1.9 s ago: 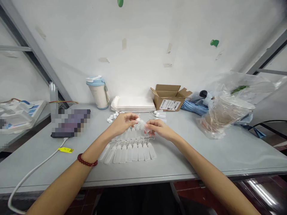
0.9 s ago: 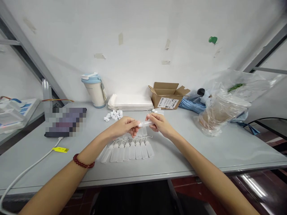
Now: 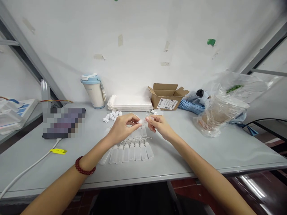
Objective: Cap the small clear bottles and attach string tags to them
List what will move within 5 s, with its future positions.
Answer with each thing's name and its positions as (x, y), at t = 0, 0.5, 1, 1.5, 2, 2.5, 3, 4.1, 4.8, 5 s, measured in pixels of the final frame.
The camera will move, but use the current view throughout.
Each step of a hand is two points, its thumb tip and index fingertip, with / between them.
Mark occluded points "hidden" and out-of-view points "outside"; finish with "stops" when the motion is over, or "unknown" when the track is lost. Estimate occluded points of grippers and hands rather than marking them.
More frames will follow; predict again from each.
small clear bottle with string: (145, 122) (145, 121) (144, 122) (143, 122) (145, 123) (145, 123) (147, 119) (160, 116) stops
small white bottle cap: (140, 122) (141, 121) (141, 122) (140, 122) (140, 123) (141, 123) (143, 119) (155, 116) (156, 114) hidden
left hand: (142, 124)/(141, 123) (144, 124)/(140, 131) (144, 124)/(140, 131) (142, 118)/(137, 130) (144, 125)/(140, 128) (144, 122)/(139, 132) (141, 123)/(140, 127) (111, 114)/(112, 112) (120, 115)/(124, 114) (120, 115)/(124, 114)
right hand: (146, 117)/(150, 125) (146, 116)/(149, 127) (146, 116)/(153, 130) (144, 119)/(145, 124) (145, 118)/(150, 125) (146, 117)/(151, 126) (149, 116)/(150, 120) (162, 120)/(162, 119) (158, 116)/(159, 115) (149, 124)/(148, 123)

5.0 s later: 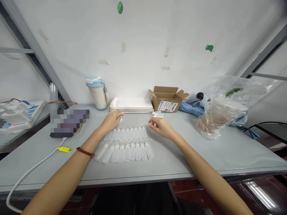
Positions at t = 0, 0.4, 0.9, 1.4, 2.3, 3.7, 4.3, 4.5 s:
small clear bottle with string: (144, 133) (145, 133) (145, 124) (141, 127) (143, 127) (144, 128) (142, 124) (143, 124)
small white bottle cap: hidden (122, 114) (135, 121) (137, 122) stops
left hand: (121, 117)/(125, 116) (123, 115)/(127, 112) (137, 122)/(136, 120) (139, 122)/(139, 122) (139, 121)/(140, 123) (140, 125)/(137, 130) (140, 124)/(139, 126) (140, 123)/(139, 126)
right hand: (149, 125)/(148, 125) (145, 132)/(143, 134) (144, 129)/(142, 127) (143, 134)/(138, 132) (146, 125)/(148, 124) (146, 125)/(147, 124) (145, 122)/(144, 127) (145, 121)/(147, 128)

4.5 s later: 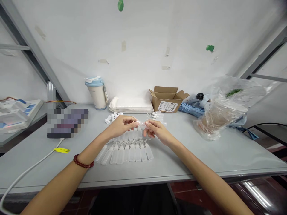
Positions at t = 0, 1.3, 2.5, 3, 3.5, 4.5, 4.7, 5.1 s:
small clear bottle with string: (143, 125) (144, 124) (144, 127) (159, 114) stops
small clear bottle with string: (139, 134) (139, 134) (139, 134) (139, 134) (139, 134) (139, 134) (139, 134) (142, 126)
small white bottle cap: (138, 123) (139, 124) (140, 127) (155, 112) (154, 114) hidden hidden hidden
small white bottle cap: hidden hidden hidden hidden hidden hidden (120, 114) (132, 120)
left hand: (140, 124)/(139, 127) (142, 126)/(140, 128) (142, 128)/(132, 135) (113, 119)/(115, 118) (110, 124)/(109, 125) (113, 123)/(112, 124) (121, 117)/(119, 119) (135, 120)/(133, 122)
right hand: (145, 122)/(147, 129) (147, 122)/(145, 127) (145, 122)/(152, 129) (161, 113)/(158, 111) (163, 115)/(161, 112) (143, 132)/(140, 134) (142, 134)/(138, 137) (143, 133)/(141, 130)

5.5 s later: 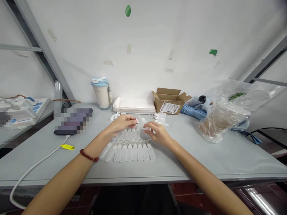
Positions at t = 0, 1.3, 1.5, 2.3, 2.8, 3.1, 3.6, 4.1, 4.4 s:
left hand: (140, 121)/(139, 123) (140, 120)/(140, 118) (140, 121)/(139, 119) (139, 123)/(140, 120) (139, 123)/(140, 120) (140, 124)/(140, 122) (140, 124)/(139, 121) (142, 124)/(138, 128) (142, 124)/(140, 126)
right hand: (145, 130)/(143, 129) (147, 127)/(148, 126) (147, 127)/(149, 126) (147, 128)/(149, 127) (147, 129)/(148, 128) (147, 127)/(148, 128) (146, 124)/(145, 129) (148, 121)/(148, 130) (148, 120)/(149, 130)

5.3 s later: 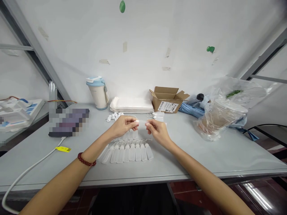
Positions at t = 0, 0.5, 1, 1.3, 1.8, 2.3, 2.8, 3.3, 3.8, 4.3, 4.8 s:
small clear bottle with string: (142, 124) (142, 124) (144, 123) (152, 115) (160, 115) stops
small clear bottle with string: (135, 134) (135, 134) (135, 134) (135, 134) (135, 134) (135, 134) (135, 134) (139, 128) (139, 124) (142, 126) (142, 128)
small white bottle cap: (137, 122) (137, 122) (139, 123) (147, 113) (154, 114) (154, 114) hidden hidden hidden hidden hidden
small white bottle cap: hidden hidden hidden hidden hidden hidden hidden (127, 120) (135, 121) (137, 124) (139, 126)
left hand: (141, 123)/(139, 126) (140, 119)/(134, 130) (140, 123)/(138, 128) (126, 115)/(127, 117) (116, 118)/(116, 118) (117, 122)/(118, 122) (118, 120)/(118, 120) (129, 121)/(127, 122) (138, 121)/(136, 122) (139, 126)/(138, 126) (140, 124)/(137, 130)
right hand: (146, 123)/(146, 127) (146, 123)/(146, 127) (147, 121)/(148, 128) (156, 114)/(154, 118) (165, 113)/(163, 115) (163, 115)/(164, 114) (138, 136)/(134, 134) (140, 131)/(137, 132) (142, 130)/(139, 131) (142, 127)/(143, 128) (142, 126)/(144, 127)

